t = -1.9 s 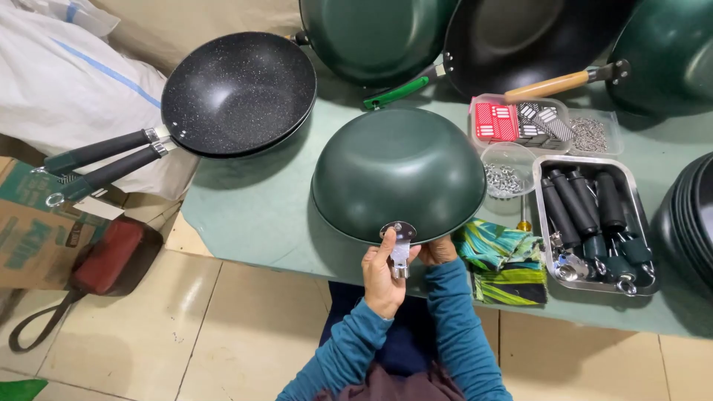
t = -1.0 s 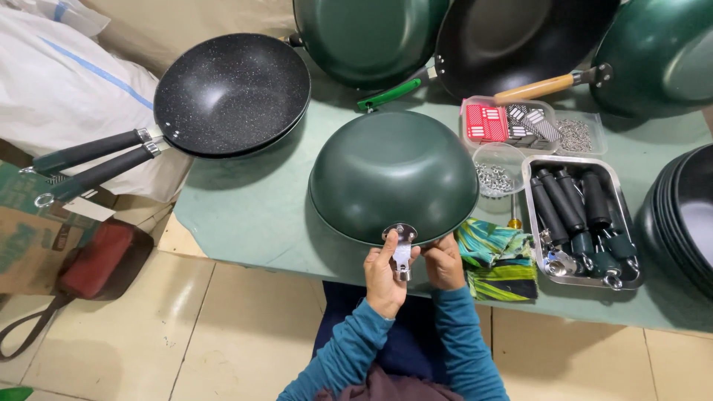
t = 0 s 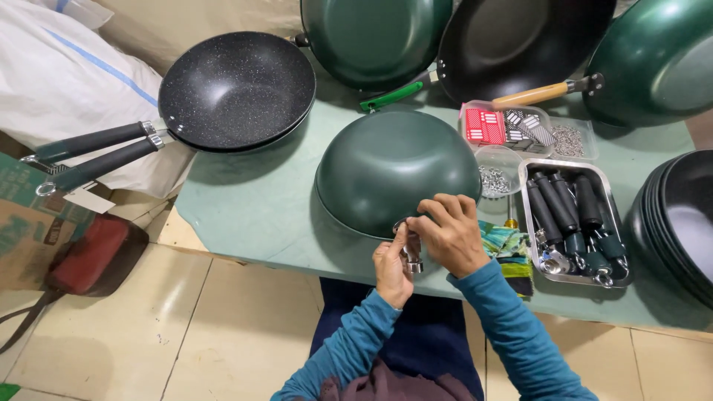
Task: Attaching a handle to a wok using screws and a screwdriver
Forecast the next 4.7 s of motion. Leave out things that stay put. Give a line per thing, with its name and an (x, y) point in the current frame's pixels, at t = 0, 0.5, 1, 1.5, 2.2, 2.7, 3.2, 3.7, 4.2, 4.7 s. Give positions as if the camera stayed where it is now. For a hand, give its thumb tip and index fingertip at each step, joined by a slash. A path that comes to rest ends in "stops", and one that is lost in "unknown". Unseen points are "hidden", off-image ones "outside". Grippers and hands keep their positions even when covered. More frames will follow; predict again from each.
small silver nut: hidden hidden hidden hidden hidden hidden (500, 179) (420, 231) stops
left hand: (405, 223)/(402, 244) (403, 227)/(400, 247) (402, 231)/(400, 250) (400, 235)/(406, 244) (399, 236)/(404, 248) (401, 235)/(408, 245) (402, 235)/(401, 253) (406, 230)/(406, 244) (410, 230)/(413, 230) (410, 234)/(413, 234)
right hand: (414, 216)/(409, 221) (412, 216)/(414, 220) (419, 217)/(413, 225) (431, 210)/(425, 213) (489, 169)/(487, 168) (481, 173)/(488, 171) (492, 182)/(502, 181) (420, 234)/(425, 228) (421, 232)/(431, 227) (429, 230)/(429, 226)

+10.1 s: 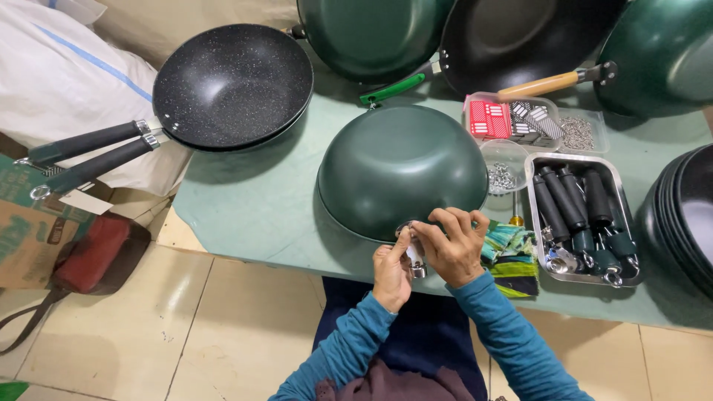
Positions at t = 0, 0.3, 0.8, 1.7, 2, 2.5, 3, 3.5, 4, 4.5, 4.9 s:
right hand: (420, 224)/(414, 226) (426, 226)/(410, 227) (425, 224)/(415, 228) (420, 226)/(426, 232) (427, 225)/(421, 229) (419, 227)/(423, 226) (509, 159)/(509, 157) (491, 171)/(490, 171) (492, 169)/(490, 169) (508, 163)/(509, 155) (483, 172)/(483, 169)

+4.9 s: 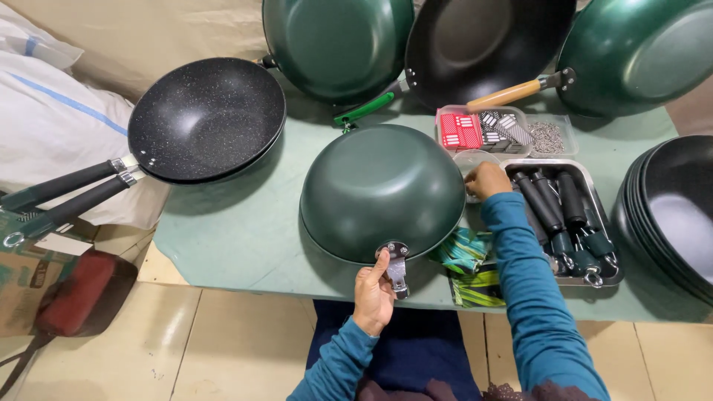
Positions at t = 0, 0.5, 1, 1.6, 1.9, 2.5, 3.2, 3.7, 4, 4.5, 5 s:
small silver screw: hidden hidden hidden (469, 171) (478, 216) hidden hidden hidden hidden hidden hidden
left hand: (388, 253)/(391, 268) (386, 251)/(387, 268) (386, 251)/(387, 266) (385, 252)/(386, 269) (388, 251)/(389, 268) (382, 248)/(385, 261) (381, 247)/(384, 244) (380, 247)/(383, 247) (381, 249)/(384, 249) (386, 255)/(386, 257) (387, 257)/(388, 263)
right hand: (467, 184)/(466, 180) (467, 180)/(468, 179) (465, 178)/(465, 175) (468, 173)/(471, 172) (479, 216)/(479, 211) (412, 254)/(413, 242) (407, 261)/(405, 242) (408, 259)/(404, 238) (409, 259)/(403, 236) (413, 268)/(405, 246) (425, 269)/(417, 253)

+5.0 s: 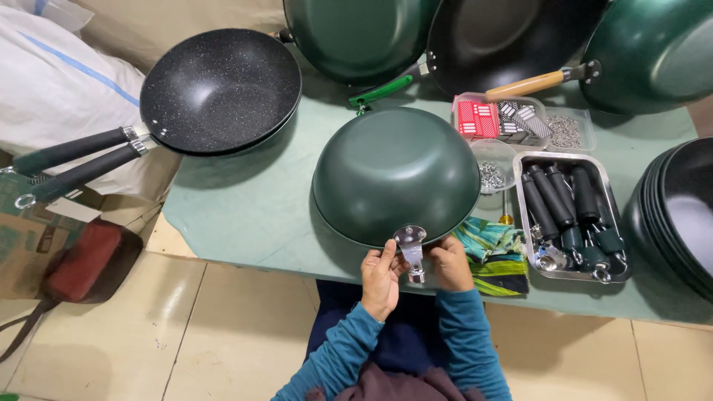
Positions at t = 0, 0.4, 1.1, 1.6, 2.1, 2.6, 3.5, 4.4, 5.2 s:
shiny metal handle bracket: (412, 252) (412, 251) (414, 250) (420, 250) (422, 229) (427, 267) (429, 262) stops
small silver nut: hidden hidden hidden (464, 211) hidden hidden hidden (403, 242) (404, 239)
left hand: (393, 240)/(393, 247) (393, 239)/(392, 248) (394, 239)/(395, 246) (399, 239)/(399, 247) (403, 239)/(399, 252) (402, 239)/(401, 254) (406, 236)/(403, 251) stops
right hand: (430, 255)/(422, 238) (507, 169)/(497, 164) (482, 159)/(482, 159) (467, 209)/(475, 207) (403, 242)/(394, 228) (403, 244)/(404, 241) stops

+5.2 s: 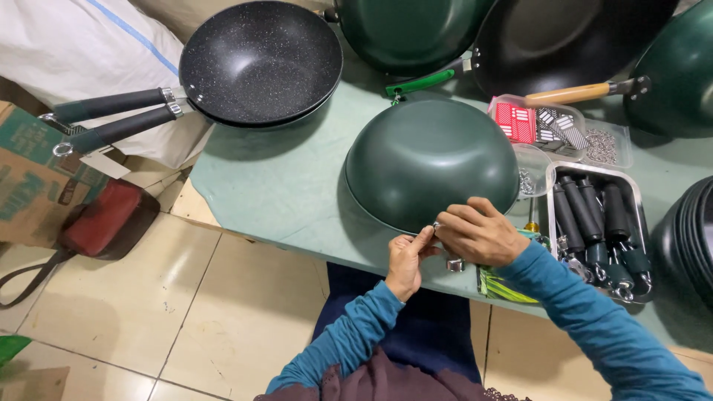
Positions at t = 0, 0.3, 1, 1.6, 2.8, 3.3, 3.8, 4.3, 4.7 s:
shiny metal handle bracket: (452, 255) (453, 256) (452, 255) (453, 255) (424, 250) stops
small silver nut: (436, 226) (435, 226) (434, 226) hidden hidden (412, 227) stops
left hand: (432, 225)/(425, 240) (432, 225)/(423, 240) (432, 224)/(429, 236) (432, 225)/(432, 235) (408, 227)/(411, 234) stops
right hand: (439, 233)/(438, 229) (437, 229)/(438, 226) (439, 223)/(443, 220) (441, 224)/(446, 227) (409, 226)/(413, 225) (417, 223)/(421, 228) (412, 227)/(418, 228) stops

